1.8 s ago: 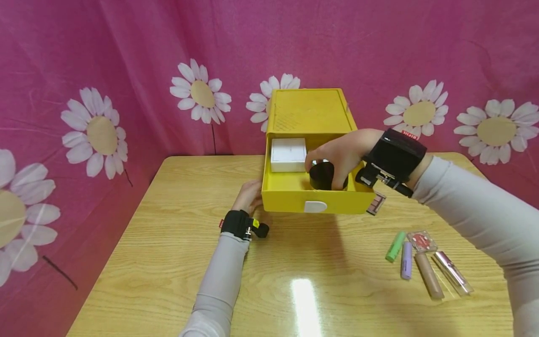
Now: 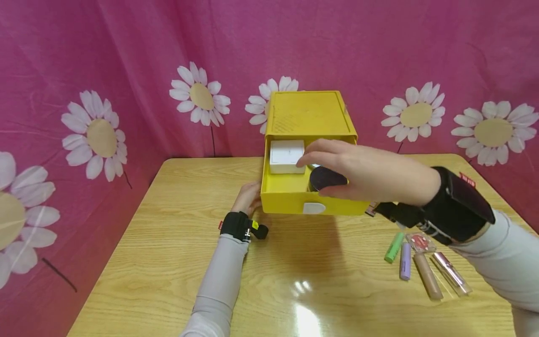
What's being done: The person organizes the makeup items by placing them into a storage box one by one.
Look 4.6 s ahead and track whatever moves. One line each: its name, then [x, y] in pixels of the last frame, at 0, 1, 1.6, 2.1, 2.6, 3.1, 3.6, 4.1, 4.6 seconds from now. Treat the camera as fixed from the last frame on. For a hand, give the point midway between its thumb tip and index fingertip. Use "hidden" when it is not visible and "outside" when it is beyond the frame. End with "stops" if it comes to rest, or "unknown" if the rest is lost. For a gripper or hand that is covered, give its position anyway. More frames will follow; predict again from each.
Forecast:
yellow drawer with white handle: [315, 186] [315, 185] [315, 181] [313, 168] [312, 156] [311, 151] stops
right hand: [311, 184] [307, 207] [307, 202] [304, 181] [304, 163] [303, 156] [303, 153] [304, 151] [301, 167]

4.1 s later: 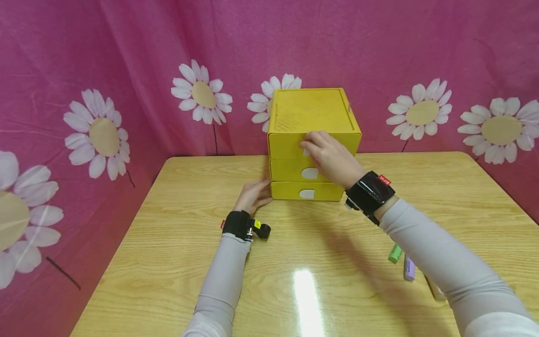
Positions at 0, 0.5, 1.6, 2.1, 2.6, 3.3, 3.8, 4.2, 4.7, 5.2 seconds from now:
yellow drawer with white handle: [311, 170] [311, 170] [311, 175] [313, 183] [314, 194] [314, 206] stops
right hand: [307, 150] [304, 166] [312, 176] [311, 193] [311, 214] [312, 238] [313, 244] [314, 245] [310, 253] [362, 173]

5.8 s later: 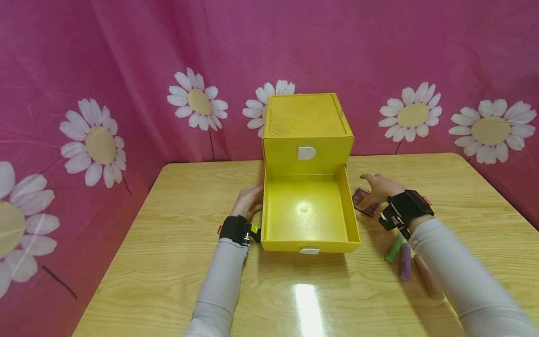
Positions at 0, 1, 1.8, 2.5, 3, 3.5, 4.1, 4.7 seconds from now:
square eyeshadow palette: [365, 201] [363, 199] [360, 181] [294, 197] [284, 201] stops
right hand: [358, 190] [359, 196] [352, 178] [292, 196] [283, 199] [282, 200] [288, 188] [370, 179]

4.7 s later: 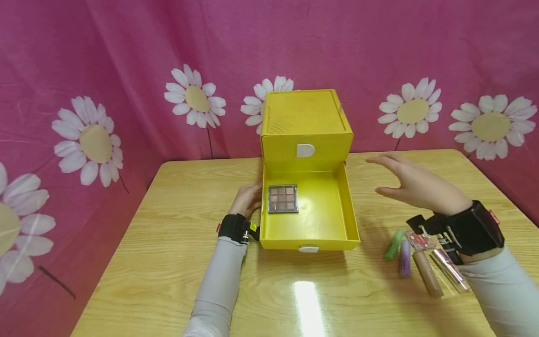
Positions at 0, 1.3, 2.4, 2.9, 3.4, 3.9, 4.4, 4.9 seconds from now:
clear compact of pink blush: [419, 240] [417, 235] [410, 201] [350, 182] [323, 190] [317, 195] [315, 197] [313, 199]
right hand: [370, 177] [407, 236] [401, 201] [346, 187] [322, 192] [322, 197] [318, 199] [317, 201]

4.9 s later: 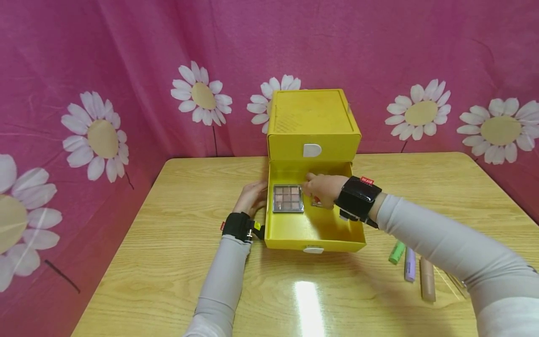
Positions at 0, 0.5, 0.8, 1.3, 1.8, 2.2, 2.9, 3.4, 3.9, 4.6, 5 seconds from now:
yellow drawer with white handle: [313, 212] [313, 212] [313, 212] [313, 212] [313, 212] [313, 212] [313, 211] [313, 210] [313, 199] [312, 183] [311, 176]
right hand: [323, 202] [321, 200] [322, 200] [307, 194] [307, 247] [315, 254] [315, 251] [313, 249] [311, 227] [310, 188] [308, 177]

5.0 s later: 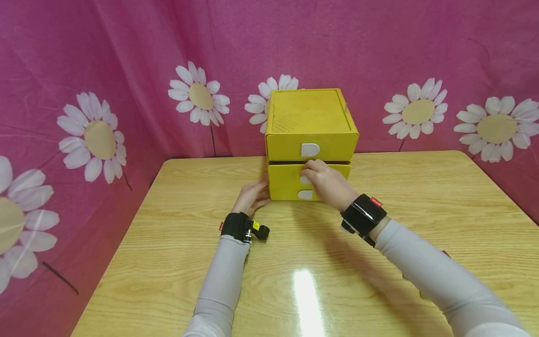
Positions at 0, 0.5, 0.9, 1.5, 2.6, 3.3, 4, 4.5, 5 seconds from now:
yellow drawer with white handle: [306, 194] [306, 194] [306, 194] [306, 192] [308, 199] [309, 204] [310, 211] [311, 217] [311, 223]
right hand: [306, 176] [309, 172] [305, 176] [304, 195] [304, 206] [305, 216] [308, 229] [311, 240] [311, 249]

